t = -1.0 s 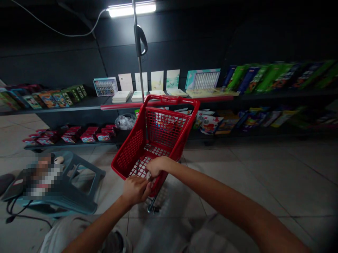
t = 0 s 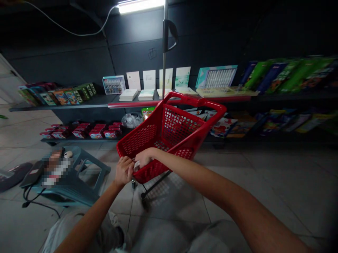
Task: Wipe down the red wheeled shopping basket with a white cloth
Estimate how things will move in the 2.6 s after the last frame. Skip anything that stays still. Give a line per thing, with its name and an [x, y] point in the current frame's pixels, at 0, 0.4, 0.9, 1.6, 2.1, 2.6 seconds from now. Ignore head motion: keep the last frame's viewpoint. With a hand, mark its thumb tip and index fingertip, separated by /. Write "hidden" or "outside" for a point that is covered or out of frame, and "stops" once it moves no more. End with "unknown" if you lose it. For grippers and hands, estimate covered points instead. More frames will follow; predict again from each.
white cloth: [179, 132] [178, 127] [183, 144] [152, 163] [182, 152] [138, 168]
left hand: [132, 165]/[132, 171] [129, 161]/[133, 163] [138, 164]/[141, 162] [129, 157]/[131, 161] [129, 156]/[132, 157] [129, 156]/[132, 159]

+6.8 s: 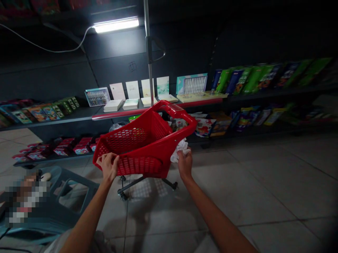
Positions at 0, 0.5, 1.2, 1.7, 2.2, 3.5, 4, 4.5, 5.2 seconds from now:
red wheeled shopping basket: [144, 143] [139, 143] [130, 142] [122, 144] [113, 147] [112, 148] [112, 148] [111, 148] [113, 155]
white cloth: [180, 150] [172, 154] [158, 164] [176, 133] [110, 147] [125, 143] [100, 157] [108, 159] [162, 80]
left hand: [117, 156]/[118, 158] [130, 158]/[131, 149] [148, 156]/[139, 141] [135, 156]/[124, 147] [126, 161]/[115, 151] [120, 163]/[110, 154] unknown
right hand: [179, 150]/[181, 147] [169, 154]/[170, 150] [160, 166]/[159, 161] [177, 142]/[179, 130] [120, 150]/[122, 150] [132, 148]/[129, 141] [104, 172]/[100, 164] [116, 160]/[110, 157] [165, 83]/[168, 73]

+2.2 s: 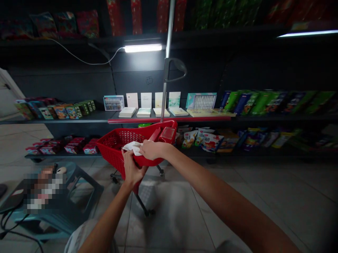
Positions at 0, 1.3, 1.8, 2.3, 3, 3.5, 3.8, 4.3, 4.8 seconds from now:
red wheeled shopping basket: [136, 148] [135, 149] [134, 149] [134, 149] [136, 156] [139, 158] [143, 159] [134, 165] [137, 168]
white cloth: [133, 148] [151, 146] [130, 155] [136, 158] [187, 97] [180, 103] [188, 109] [200, 114] hidden
right hand: [142, 152]/[142, 153] [157, 151]/[154, 145] [133, 169]/[129, 161] [143, 160]/[138, 156] [189, 100]/[192, 92] [181, 99]/[183, 94] [188, 104]/[184, 102] [199, 109]/[197, 107] unknown

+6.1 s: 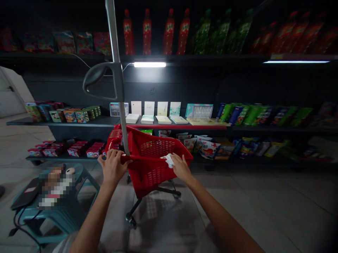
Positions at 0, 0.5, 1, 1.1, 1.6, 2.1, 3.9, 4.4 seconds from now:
red wheeled shopping basket: [151, 158] [154, 156] [157, 153] [158, 153] [158, 149] stops
white cloth: [169, 160] [195, 158] [169, 165] [165, 162] [150, 160] [140, 177] [153, 182] [150, 180]
left hand: [130, 159]/[125, 155] [132, 155]/[128, 151] [139, 152]/[135, 148] [140, 152]/[136, 148] [141, 150]/[139, 147] [141, 149]/[139, 147] [138, 147]/[136, 145] [137, 147]/[136, 145]
right hand: [174, 165]/[168, 156] [193, 159]/[196, 158] [169, 164]/[169, 161] [161, 165]/[164, 161] [147, 167]/[145, 160] [141, 181]/[138, 181] [150, 173]/[151, 174] [147, 180]/[148, 178]

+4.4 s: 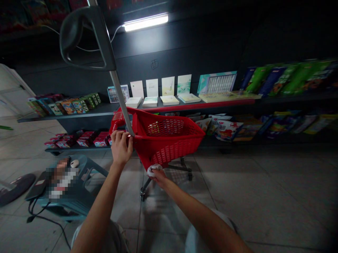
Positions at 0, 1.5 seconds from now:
red wheeled shopping basket: [158, 137] [152, 143]
white cloth: [154, 170] [176, 143]
left hand: [131, 138]/[131, 134] [144, 162]/[135, 149]
right hand: [151, 170]/[152, 167] [181, 148]/[182, 143]

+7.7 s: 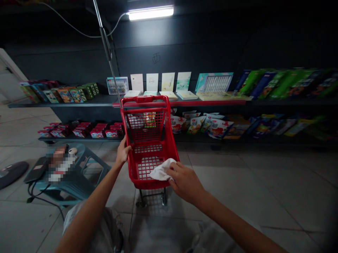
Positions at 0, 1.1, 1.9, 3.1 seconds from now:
white cloth: [163, 170] [139, 116] [143, 138] [157, 129]
right hand: [170, 178]/[164, 174] [138, 120]/[138, 114] [144, 133]/[141, 132] [155, 133]/[156, 131]

